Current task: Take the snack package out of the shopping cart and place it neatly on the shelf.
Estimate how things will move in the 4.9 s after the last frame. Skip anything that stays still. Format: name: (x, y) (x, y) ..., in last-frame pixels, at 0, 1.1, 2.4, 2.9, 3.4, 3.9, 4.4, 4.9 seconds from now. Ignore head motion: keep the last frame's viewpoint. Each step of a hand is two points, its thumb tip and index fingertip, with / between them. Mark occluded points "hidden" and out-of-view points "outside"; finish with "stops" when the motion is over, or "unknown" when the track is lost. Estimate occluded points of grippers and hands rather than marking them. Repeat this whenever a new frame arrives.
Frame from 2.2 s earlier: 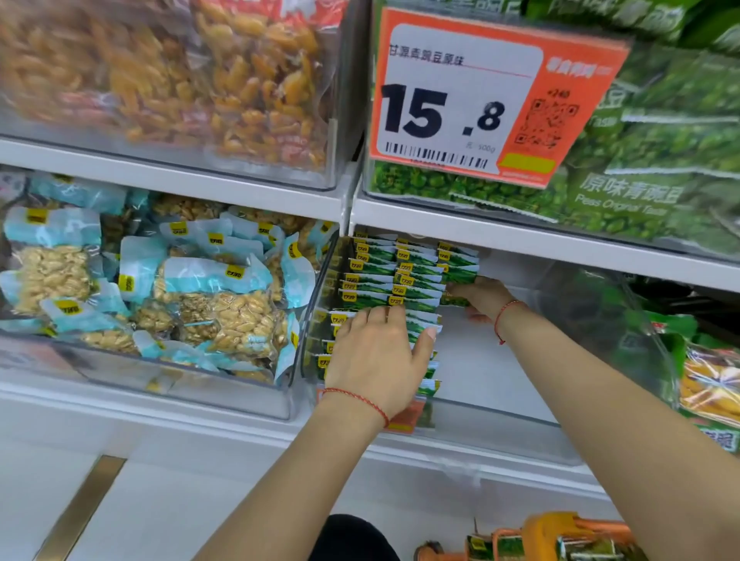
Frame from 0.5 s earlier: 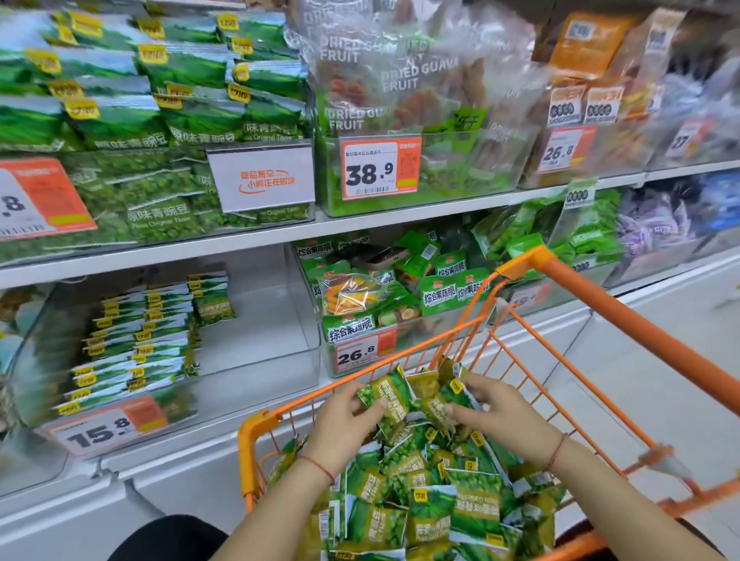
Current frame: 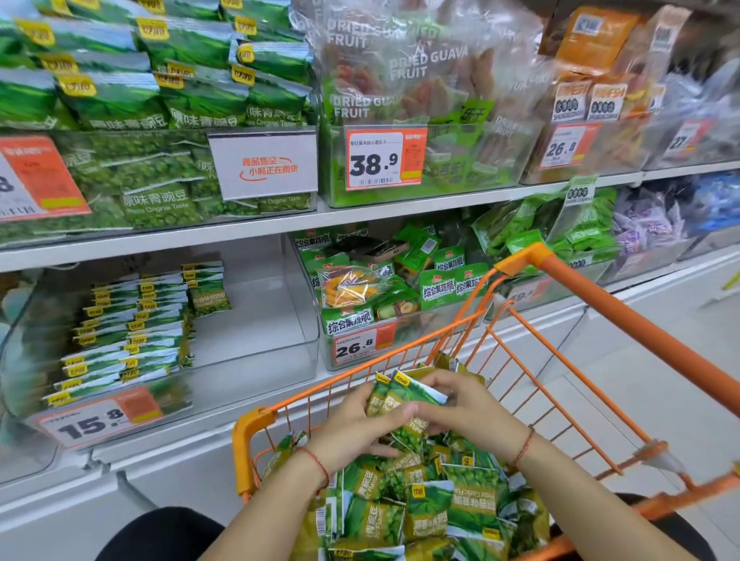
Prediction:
stack of green pea snack packets: (405, 407) (415, 397) (379, 377) (259, 331) (218, 316) (222, 306) (218, 313) (207, 313)
left hand: (415, 401)/(378, 377) (410, 414)/(399, 377) (379, 369)/(368, 331) (235, 328)/(220, 285) (138, 335)/(130, 329) (149, 340)/(136, 344) (147, 342)/(139, 350) (124, 336)/(134, 338)
right hand: (404, 403)/(408, 399) (441, 370)/(444, 373) (388, 375)/(398, 345) (250, 350)/(258, 324) (189, 320)/(230, 307) (209, 317)/(228, 298) (210, 318)/(225, 304) (246, 318)/(229, 318)

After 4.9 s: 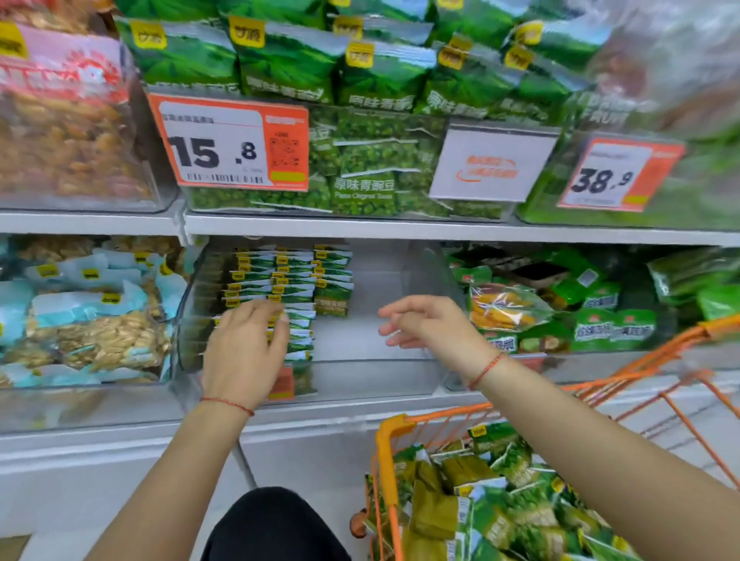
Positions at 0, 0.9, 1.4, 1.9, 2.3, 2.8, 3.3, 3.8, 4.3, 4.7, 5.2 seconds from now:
stack of green pea snack packets: hidden hidden (583, 502) (568, 483) (541, 470) (535, 458) (574, 469) (584, 482) (591, 488) (569, 445) (404, 358)
left hand: (285, 314)/(281, 314) (496, 528)/(491, 475) (527, 445)/(520, 441) (543, 424)/(534, 438) (553, 462)/(476, 404) (552, 457)/(474, 421) (556, 431)/(511, 414) (586, 478)/(542, 435) (584, 471)/(568, 432) (555, 415)/(517, 380) (376, 339)/(383, 319)
right hand: (396, 321)/(379, 317) outside/(572, 556) (592, 475)/(593, 491) (561, 439)/(547, 460) (582, 428)/(578, 408) (595, 461)/(617, 456) (618, 496)/(627, 461) (601, 459)/(583, 469) (590, 444)/(570, 455) (580, 463)/(577, 425) (388, 365)/(395, 337)

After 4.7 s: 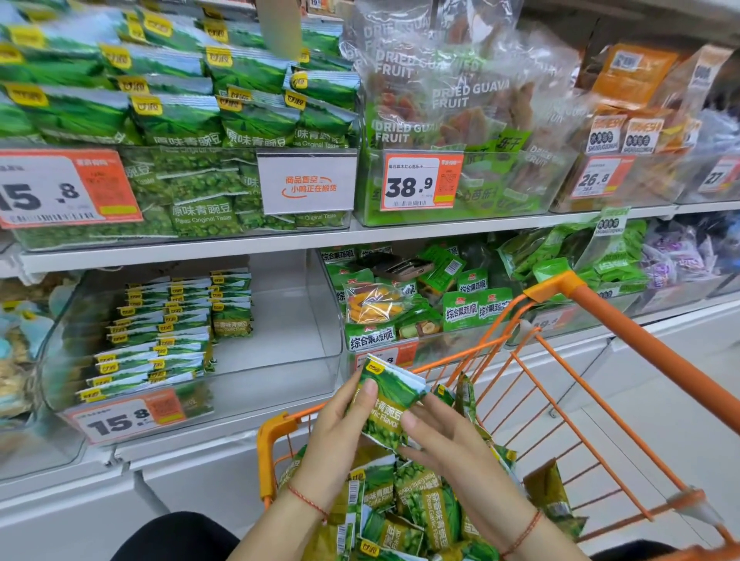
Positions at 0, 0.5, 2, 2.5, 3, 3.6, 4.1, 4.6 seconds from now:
stack of green pea snack packets: (387, 401) (249, 355) (230, 341) stops
left hand: (382, 380)/(377, 361) (219, 342)/(246, 326) (163, 354)/(150, 358) (164, 357)/(150, 355) (344, 490)/(339, 469) (402, 416)/(377, 420) (386, 417)/(384, 386) (340, 386)/(343, 378)
right hand: (399, 414)/(409, 387) (247, 366)/(263, 342) (230, 344)/(242, 333) (323, 352)/(309, 342) (384, 474)/(371, 429) (410, 419)/(415, 420) (420, 410)/(415, 401) (429, 399)/(451, 428)

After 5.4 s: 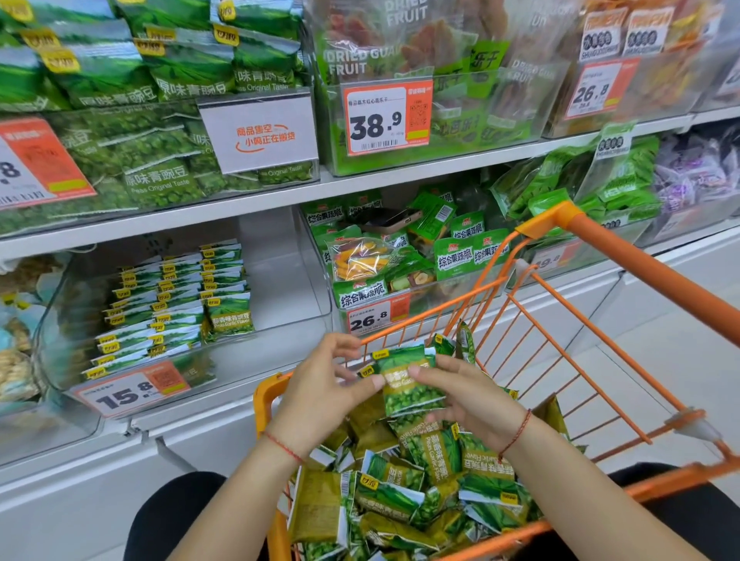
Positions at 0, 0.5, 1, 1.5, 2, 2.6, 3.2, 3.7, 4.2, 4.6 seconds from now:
stack of green pea snack packets: (406, 381) (400, 386) (402, 363) (357, 348) (242, 294) (239, 327) (238, 334) (232, 334) stops
left hand: (387, 376)/(368, 344) (378, 405)/(374, 385) (387, 348)/(387, 334) (340, 328)/(351, 356) (160, 310)/(156, 304) (153, 323)/(155, 352) (162, 338)/(157, 358) (162, 342)/(162, 362) (173, 324)/(174, 314) (380, 428)/(372, 397)
right hand: (404, 367)/(428, 352) (416, 364)/(431, 354) (414, 364)/(407, 340) (345, 355)/(353, 334) (226, 295)/(258, 277) (230, 341)/(266, 310) (236, 337)/(268, 295) (223, 335)/(256, 315) (324, 313)/(307, 306) (421, 350)/(414, 344)

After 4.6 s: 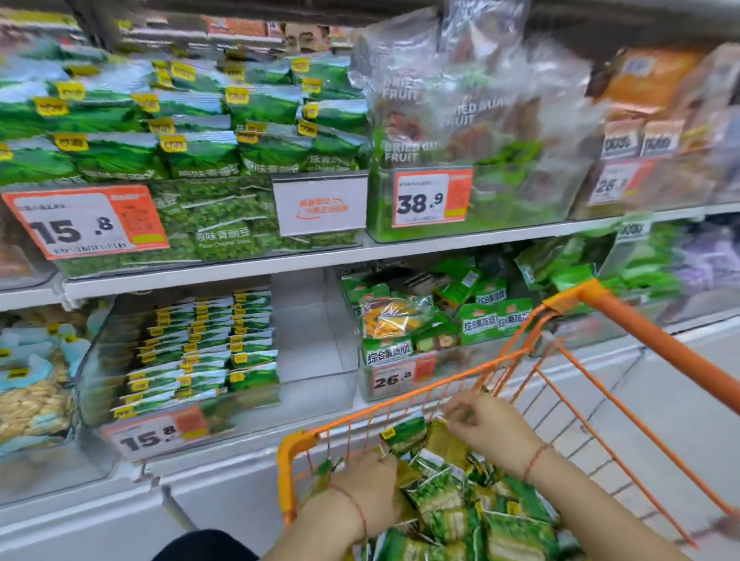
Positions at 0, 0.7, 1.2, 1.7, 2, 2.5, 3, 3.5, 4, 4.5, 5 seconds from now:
stack of green pea snack packets: hidden (400, 426) (431, 429) (495, 419) (486, 423) (451, 410) (398, 407) (297, 380) (264, 345) (256, 368) (254, 395)
left hand: (401, 499)/(392, 462) (381, 424)/(377, 402) (422, 415)/(408, 394) (469, 507)/(462, 484) (436, 465)/(431, 442) (415, 406)/(396, 389) (376, 397)/(390, 392) (275, 370)/(266, 348) (186, 340)/(198, 330) (171, 349)/(183, 343) (202, 351)/(209, 342)
right hand: (446, 417)/(439, 409) (429, 409)/(455, 417) (422, 416)/(421, 401) (489, 393)/(484, 394) (483, 399)/(475, 403) (469, 414)/(492, 393) (406, 401)/(394, 397) (274, 390)/(283, 375) (249, 346)/(273, 325) (254, 379)/(260, 357) (248, 393)/(266, 359)

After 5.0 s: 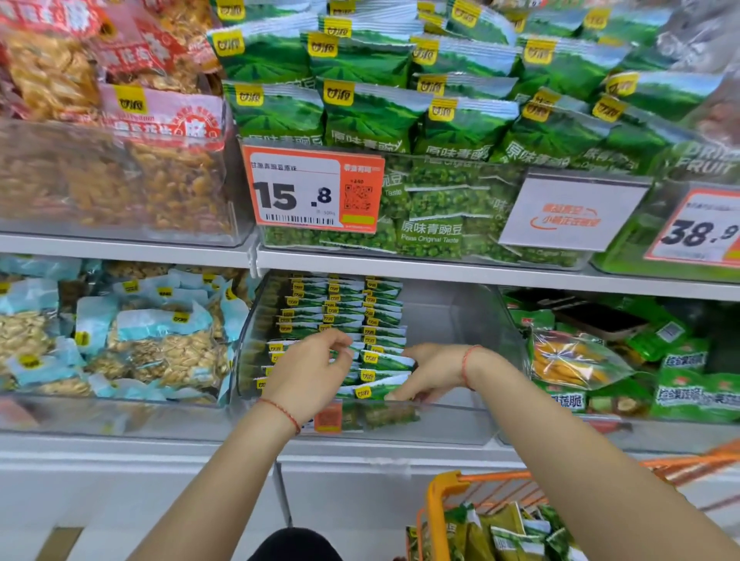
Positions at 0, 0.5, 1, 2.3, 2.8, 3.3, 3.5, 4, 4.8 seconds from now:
left hand: (351, 344)/(355, 333) (393, 374)/(390, 363) (381, 369)/(362, 378) (394, 391)/(394, 391) (382, 357)/(362, 368) (355, 352)/(334, 339) (357, 354)/(333, 341) (355, 353)/(333, 338) outside
right hand: (385, 399)/(395, 361) (416, 380)/(416, 388) (419, 375)/(415, 387) (406, 401)/(410, 409) (420, 342)/(425, 368) (415, 302)/(403, 333) (406, 294)/(395, 316) (418, 286)/(413, 312) outside

